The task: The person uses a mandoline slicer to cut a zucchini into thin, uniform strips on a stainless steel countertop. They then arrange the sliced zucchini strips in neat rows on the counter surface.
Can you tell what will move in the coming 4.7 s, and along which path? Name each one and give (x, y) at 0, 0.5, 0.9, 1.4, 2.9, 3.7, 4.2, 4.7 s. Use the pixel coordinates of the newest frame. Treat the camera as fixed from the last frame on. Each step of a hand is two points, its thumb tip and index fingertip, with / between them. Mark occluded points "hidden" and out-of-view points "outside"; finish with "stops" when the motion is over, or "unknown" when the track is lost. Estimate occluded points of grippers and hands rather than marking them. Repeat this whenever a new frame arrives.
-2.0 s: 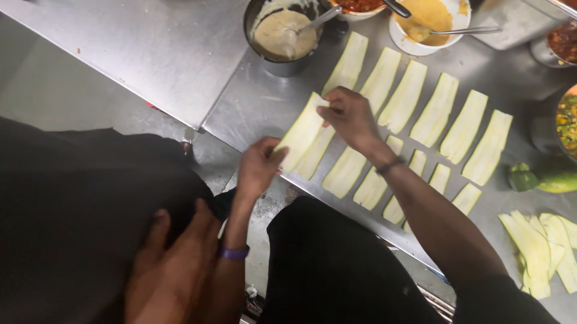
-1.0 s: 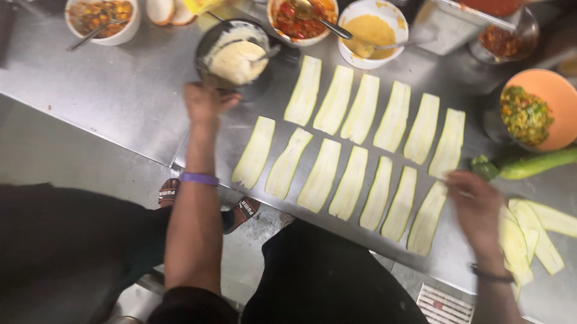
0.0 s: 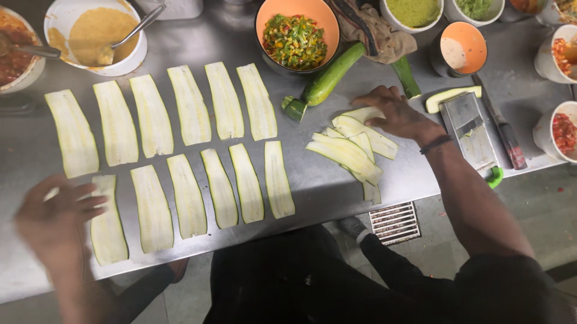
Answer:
thin zucchini strip: (362, 114) (351, 112) (279, 182) (273, 181) (321, 167) (326, 163) stops
large green zucchini: (334, 74) (334, 74) (334, 74) (340, 70) (405, 68) stops
zucchini end piece: (294, 108) (294, 108) (294, 108) (295, 113) (353, 83) stops
orange bowl of chopped vegetables: (297, 34) (297, 34) (297, 34) (297, 34) (297, 34) (282, 43) (414, 130) (442, 131)
thin zucchini strip: (368, 137) (368, 137) (368, 137) (368, 137) (368, 137) (385, 121) (514, 141) (418, 134)
left hand: (75, 192)/(67, 181) (255, 176)/(239, 138) (276, 185)/(285, 167) (264, 185)/(272, 171) (307, 160)/(300, 149) (265, 67)/(267, 78) (380, 135)/(370, 150) (388, 151)/(404, 93)
right hand: (368, 128)/(360, 109) (357, 117)/(352, 101) (319, 164)/(314, 138) (301, 129)/(300, 100) (340, 178)/(339, 171) (382, 126)/(387, 123) (531, 146)/(530, 141) (429, 134)/(419, 115)

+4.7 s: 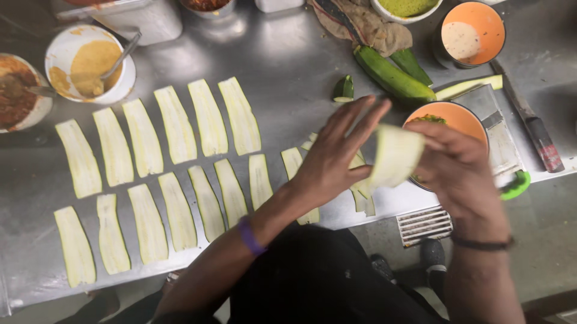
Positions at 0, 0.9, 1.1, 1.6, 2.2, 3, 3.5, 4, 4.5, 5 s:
thin zucchini strip: (395, 157) (277, 91) (275, 96) (287, 99) stops
thin zucchini strip with split end: hidden hidden hidden (345, 146) (266, 104) (310, 159) (307, 166) (300, 166) (286, 170) (286, 169)
wide zucchini strip: hidden hidden hidden hidden (378, 106) (383, 80) stops
thin zucchini strip: (364, 200) (364, 200) (364, 200) (364, 200) (364, 200) (353, 156) (365, 181) (368, 187) (366, 180) (403, 73)
left hand: (376, 168)/(383, 110) (280, 75)/(270, 70) (297, 104)/(295, 77) (332, 136)/(338, 136) (270, 119)/(272, 108) (303, 157)/(309, 149) (298, 162)/(306, 156) (295, 166)/(303, 159) (282, 169)/(289, 161) (284, 168)/(292, 160)
right hand: (421, 150)/(410, 128) (305, 111)/(308, 107) (359, 143)/(360, 133) (349, 174)/(367, 144) (389, 103)/(391, 93) (347, 169)/(365, 140) (345, 157)/(363, 140) (343, 159)/(348, 146) (350, 167)/(356, 154) (402, 61)/(420, 24)

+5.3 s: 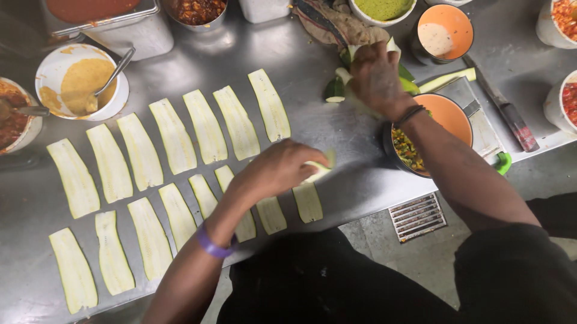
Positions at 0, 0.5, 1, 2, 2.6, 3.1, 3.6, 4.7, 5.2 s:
thin zucchini strip with split end: (317, 168) (341, 166) (345, 167) (345, 167) (345, 167) (345, 167) (344, 161) (362, 102) (362, 102)
wide zucchini strip: (357, 59) (392, 91) (338, 116) (327, 99) (310, 95) (303, 92) stops
thin zucchini strip: (343, 76) (343, 76) (343, 76) (343, 76) (375, 54) (363, 66) (322, 111) (348, 166) (339, 170)
thin zucchini strip: (392, 49) (390, 56) (389, 64) stops
left hand: (318, 173)/(326, 166) (332, 147)/(338, 127) (340, 103)/(338, 105) (290, 83)/(302, 94) (299, 70)/(291, 52) (365, 82)/(365, 60) (321, 119)/(307, 104) (343, 150)/(335, 138) (332, 154)/(327, 143)
right hand: (356, 86)/(360, 69) (400, 82)/(392, 78) (349, 141)/(346, 139) (339, 98)/(330, 90) (361, 95)/(361, 91) (371, 86)/(376, 76) (350, 181)/(366, 160) (357, 177)/(358, 179) (347, 186)/(355, 182)

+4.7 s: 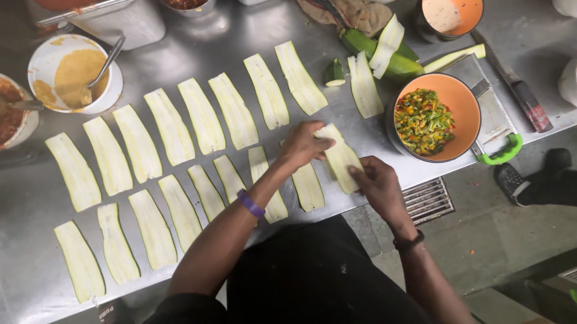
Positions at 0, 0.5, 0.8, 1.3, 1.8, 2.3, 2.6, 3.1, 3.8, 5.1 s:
thin zucchini strip: (341, 157) (332, 162) (329, 168) stops
left hand: (336, 141)/(329, 129) (326, 145)/(321, 134) (273, 166)/(259, 151) (90, 221)/(41, 211) (134, 190)/(109, 158) (180, 171)/(169, 133) (219, 158)/(223, 119) (276, 126)/(291, 87) (289, 202)/(305, 171) (166, 275)/(135, 249)
right hand: (350, 169)/(351, 171) (340, 178)/(349, 174) (338, 178)/(351, 172) (354, 179)/(362, 183) (355, 178)/(362, 182) (358, 177)/(364, 179) (360, 177)/(364, 178) (364, 175)/(366, 176) (362, 175)/(365, 177) (370, 173)/(372, 176)

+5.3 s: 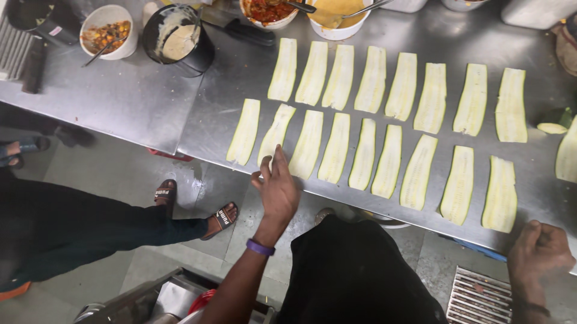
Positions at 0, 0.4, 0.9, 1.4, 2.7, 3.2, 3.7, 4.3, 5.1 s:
thin zucchini strip with split end: (568, 153) (568, 153) (568, 153) outside (568, 217) outside outside outside outside
thin zucchini strip: outside outside outside outside outside (556, 216) (542, 207) (530, 174) (505, 214)
left hand: (290, 182)/(278, 147) (268, 168)/(250, 138) (406, 173)/(427, 148) outside outside outside/(561, 235) outside/(574, 184) (556, 163)/outside outside
right hand: (533, 234)/(529, 237) (545, 230)/(543, 234) (564, 234)/(570, 224) outside outside outside (572, 227)/(560, 220) (562, 212)/outside (529, 242)/(524, 235)

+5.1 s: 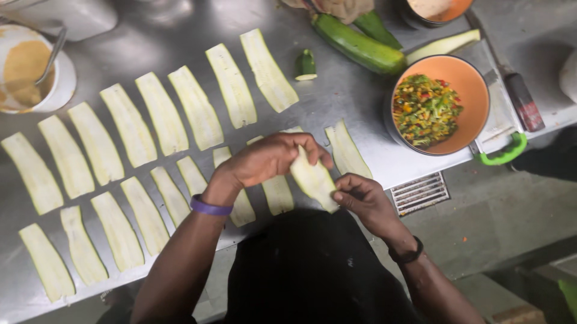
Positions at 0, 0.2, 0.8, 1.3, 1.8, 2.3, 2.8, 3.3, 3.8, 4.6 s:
thin zucchini strip: (315, 178) (330, 166) (341, 145) (339, 144) (341, 149) (331, 146) stops
left hand: (301, 145)/(310, 162) (332, 145)/(330, 129) (342, 115)/(338, 98) (332, 117)/(331, 93) (331, 123)/(331, 102) (255, 120)/(253, 107) (290, 202)/(292, 177) (297, 210)/(300, 186) (312, 230)/(312, 212) (356, 192)/(349, 176)
right hand: (335, 197)/(331, 192) (354, 176)/(353, 172) (353, 166)/(366, 164) (353, 169)/(363, 172) (354, 176)/(369, 175) (326, 190)/(328, 149) (327, 186)/(325, 152) (346, 188)/(347, 160) (377, 233)/(380, 218) (436, 165)/(422, 158)

